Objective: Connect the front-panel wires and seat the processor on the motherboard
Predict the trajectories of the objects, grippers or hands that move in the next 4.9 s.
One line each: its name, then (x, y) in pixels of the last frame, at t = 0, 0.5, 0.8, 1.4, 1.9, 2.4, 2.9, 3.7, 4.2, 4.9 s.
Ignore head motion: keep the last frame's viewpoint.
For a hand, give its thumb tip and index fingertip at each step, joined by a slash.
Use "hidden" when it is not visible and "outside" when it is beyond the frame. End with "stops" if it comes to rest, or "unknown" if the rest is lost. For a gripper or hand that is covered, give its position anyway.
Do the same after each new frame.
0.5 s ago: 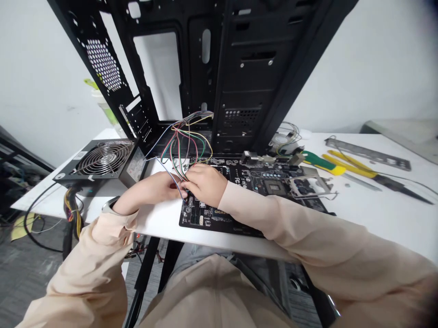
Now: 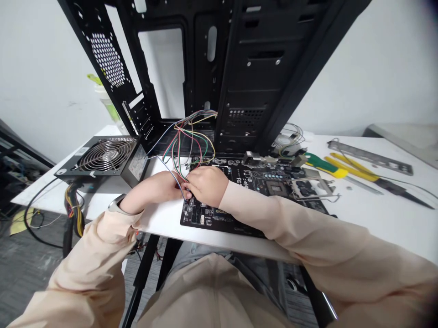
multicolored front-panel wire bundle: (182, 149) (182, 149) (182, 149) (186, 146) (187, 145) (193, 146) stops
blue and white front-panel wire: (162, 162) (162, 162) (162, 162) (162, 162) (159, 157) (159, 160) (157, 162) (153, 160) (175, 153) (175, 153)
left hand: (191, 194)/(181, 200) (188, 194)/(182, 199) (185, 193)/(183, 196) (189, 194)/(182, 197) (184, 182)/(173, 190) (175, 190)/(170, 198) (180, 206)/(180, 186) (179, 204)/(179, 187) (167, 194)/(145, 175) (297, 278)/(303, 246)
right hand: (185, 185)/(189, 186) (183, 184)/(189, 185) (183, 184)/(189, 185) (182, 174)/(192, 185) (192, 166)/(195, 141) (181, 188)/(187, 189) (180, 199)/(185, 203) (174, 199)/(178, 199) (200, 166)/(200, 181) (361, 116)/(342, 129)

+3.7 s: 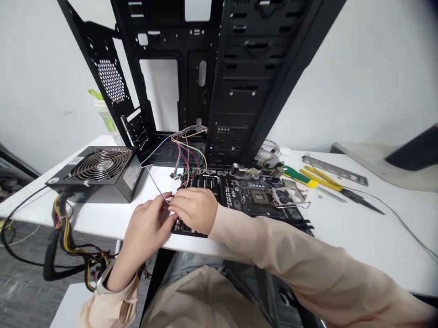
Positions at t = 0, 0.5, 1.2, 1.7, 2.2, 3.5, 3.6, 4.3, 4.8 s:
blue and white front-panel wire: (148, 170) (177, 164) stops
square silver processor: (289, 184) (289, 184) (289, 184) (290, 176) (290, 177) (300, 181) (301, 178) (269, 192) (266, 195)
left hand: (172, 213)/(172, 196) (160, 203)/(140, 184) (279, 281)/(283, 250) (269, 275)/(270, 248) (268, 277)/(270, 249) (265, 272)/(271, 250) (264, 274)/(271, 249) (268, 267)/(271, 250) (268, 267)/(270, 250)
right hand: (167, 207)/(170, 208) (191, 177)/(192, 190) (321, 138)/(309, 147) (287, 171)/(284, 167) (287, 168)/(284, 167) (299, 185)/(297, 186) (295, 180)/(295, 180) (270, 187)/(263, 188) (268, 188)/(258, 188)

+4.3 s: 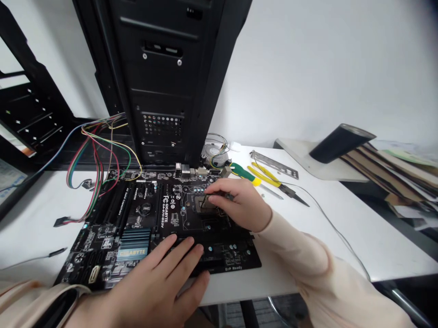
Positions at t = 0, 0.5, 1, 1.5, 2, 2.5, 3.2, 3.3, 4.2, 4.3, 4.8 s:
square silver processor: (208, 200) (205, 204) (205, 204) (204, 205) (202, 203) (202, 203) (203, 203) (203, 203) (213, 193) (214, 193) (210, 200)
left hand: (198, 306)/(206, 277) (199, 306)/(205, 277) (199, 305)/(204, 274) (202, 318)/(205, 279) (199, 309)/(205, 276) (201, 314)/(206, 276) (200, 315)/(205, 275) (200, 317)/(206, 277) (197, 314)/(205, 278) (197, 312)/(205, 278) (197, 310)/(206, 276)
right hand: (209, 195)/(202, 196) (207, 196)/(197, 196) (206, 196)/(198, 197) (206, 197)/(196, 198) (203, 201)/(196, 203) (204, 202)/(197, 205) (204, 206)/(199, 201) (204, 206)/(201, 202) (214, 191)/(207, 183) (213, 191)/(207, 185) (209, 196)/(201, 193)

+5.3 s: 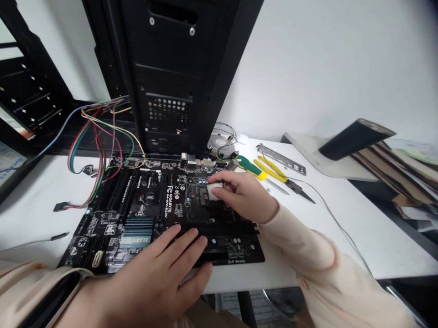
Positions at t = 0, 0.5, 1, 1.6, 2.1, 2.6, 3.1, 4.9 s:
square silver processor: (215, 191) (213, 192) (213, 190) (213, 192) (216, 187) (215, 192) (217, 190) (228, 180)
right hand: (213, 189)/(206, 186) (214, 190)/(205, 188) (212, 187)/(204, 186) (212, 187)/(206, 187) (214, 184)/(208, 181) (214, 190)/(208, 189) (215, 187)/(209, 186) (223, 178)/(218, 172)

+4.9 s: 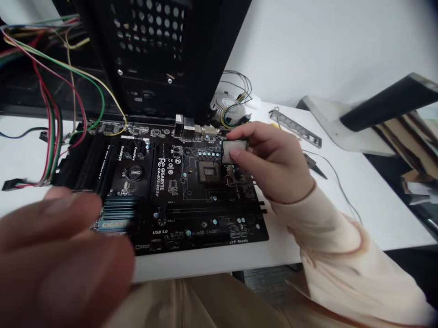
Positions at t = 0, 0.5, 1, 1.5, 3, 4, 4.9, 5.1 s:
square silver processor: (234, 151) (230, 142) (232, 146) (211, 173) stops
right hand: (227, 149)/(222, 141) (230, 146)/(227, 121) (226, 154)/(220, 143) (218, 167)/(202, 166) (216, 166)/(205, 163) (209, 169)/(201, 176) (211, 176)/(198, 161) (213, 177)/(203, 166)

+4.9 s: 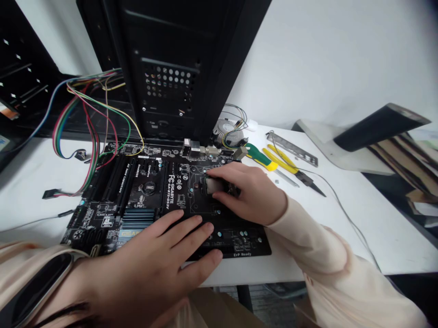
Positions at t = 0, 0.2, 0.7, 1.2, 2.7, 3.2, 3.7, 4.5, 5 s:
metal socket load plate: hidden hidden hidden hidden (222, 189) (211, 187) stops
thin metal socket lever: hidden hidden hidden hidden hidden hidden (238, 184) (241, 191) (229, 197)
right hand: (216, 191)/(205, 177) (218, 192)/(208, 181) (217, 190)/(207, 179) (214, 190)/(208, 191) (208, 199)/(201, 184) (218, 195)/(220, 205) (233, 178)/(261, 201) (234, 193)/(231, 185) (233, 197)/(229, 205)

